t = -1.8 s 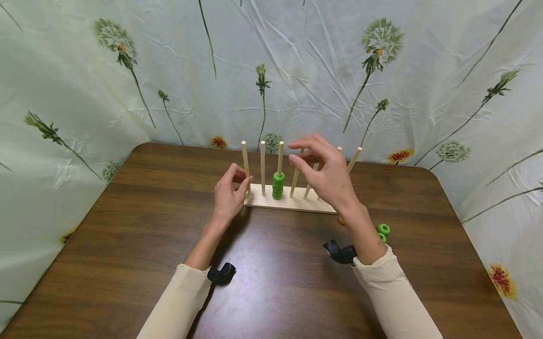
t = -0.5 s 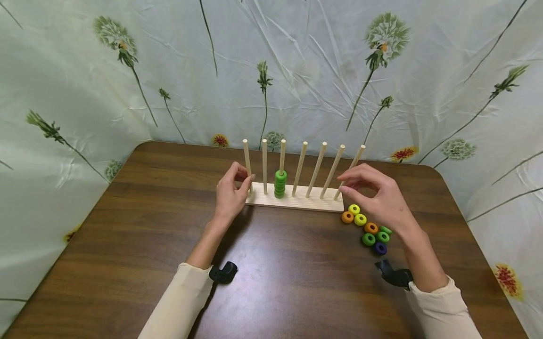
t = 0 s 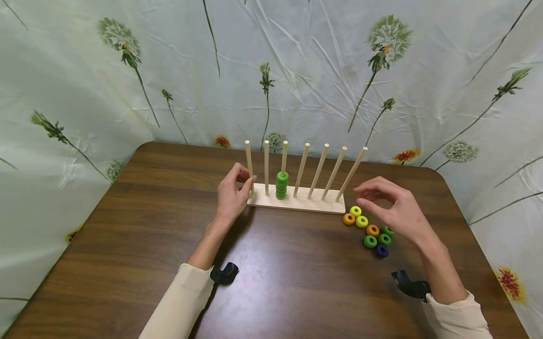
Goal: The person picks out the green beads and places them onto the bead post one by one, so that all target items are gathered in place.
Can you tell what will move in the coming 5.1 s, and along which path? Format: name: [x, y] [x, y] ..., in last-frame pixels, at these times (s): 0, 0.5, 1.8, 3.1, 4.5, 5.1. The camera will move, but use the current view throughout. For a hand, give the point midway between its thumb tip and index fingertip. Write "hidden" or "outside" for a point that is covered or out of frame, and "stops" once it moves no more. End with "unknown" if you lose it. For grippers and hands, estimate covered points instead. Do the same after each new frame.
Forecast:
green wooden bead: [388, 231] [388, 231] [388, 231] [386, 217] [357, 195] [339, 191]
right hand: [355, 199] [367, 209] [384, 234] [379, 218] [353, 199] [335, 193]

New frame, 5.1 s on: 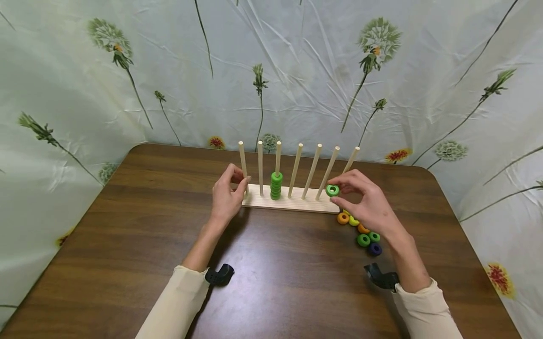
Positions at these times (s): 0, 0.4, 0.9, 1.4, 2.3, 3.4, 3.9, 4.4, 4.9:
green wooden bead: [333, 190] [323, 182] [309, 173] [299, 162] [288, 149] [278, 144] [277, 172] stops
right hand: [329, 193] [320, 184] [306, 177] [298, 166] [286, 152] [277, 144] [288, 154] [306, 172] [320, 184]

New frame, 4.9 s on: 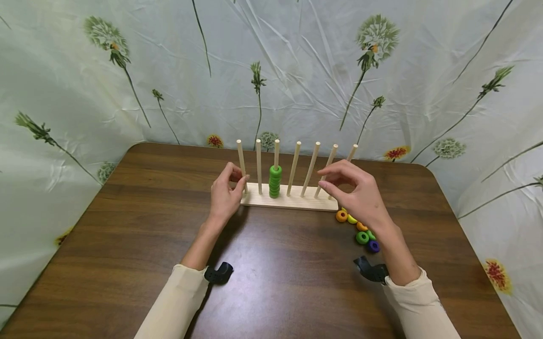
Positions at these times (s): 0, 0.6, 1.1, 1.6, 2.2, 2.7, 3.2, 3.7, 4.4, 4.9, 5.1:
green wooden bead: [372, 235] [372, 235] [372, 235] [372, 235] [372, 235] [372, 235] [373, 233] [373, 224] [369, 208] [359, 198] [355, 193]
right hand: [319, 182] [334, 191] [346, 201] [357, 212] [367, 225] [372, 234] [369, 234] [370, 223] [364, 211] [358, 200] [354, 196]

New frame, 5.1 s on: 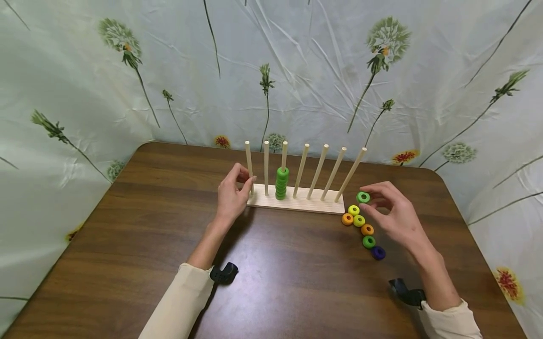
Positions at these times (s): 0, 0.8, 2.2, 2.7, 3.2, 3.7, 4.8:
green wooden bead: [363, 197] [342, 185] [310, 164] [299, 155] [293, 148] [289, 142] [283, 166]
right hand: [361, 200] [339, 187] [309, 168] [299, 159] [291, 151] [287, 145] [297, 155]

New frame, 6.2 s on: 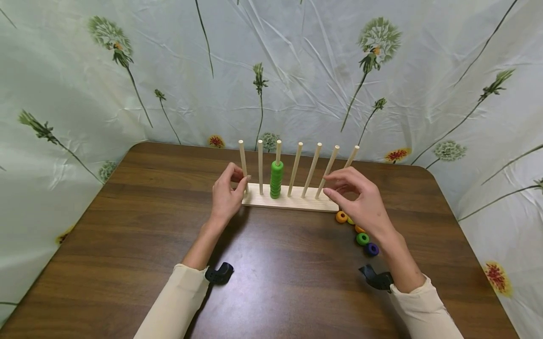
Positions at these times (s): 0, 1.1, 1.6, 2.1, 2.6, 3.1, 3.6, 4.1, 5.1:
green wooden bead: [362, 239] [362, 239] [362, 239] [362, 239] [362, 239] [362, 238] [363, 229] [364, 220] [352, 199]
right hand: [324, 187] [348, 212] [353, 222] [357, 232] [360, 238] [361, 239] [363, 229] [360, 222] [351, 199]

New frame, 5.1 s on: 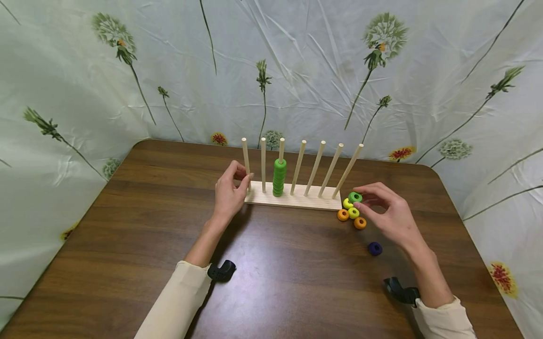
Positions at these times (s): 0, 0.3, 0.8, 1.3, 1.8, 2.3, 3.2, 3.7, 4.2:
green wooden bead: [356, 198] [353, 193] [342, 183] [332, 176] [323, 169] [309, 163] [290, 147] [285, 137] [281, 156]
right hand: [354, 198] [352, 194] [342, 187] [334, 180] [323, 173] [309, 167] [289, 151] [284, 138] unknown

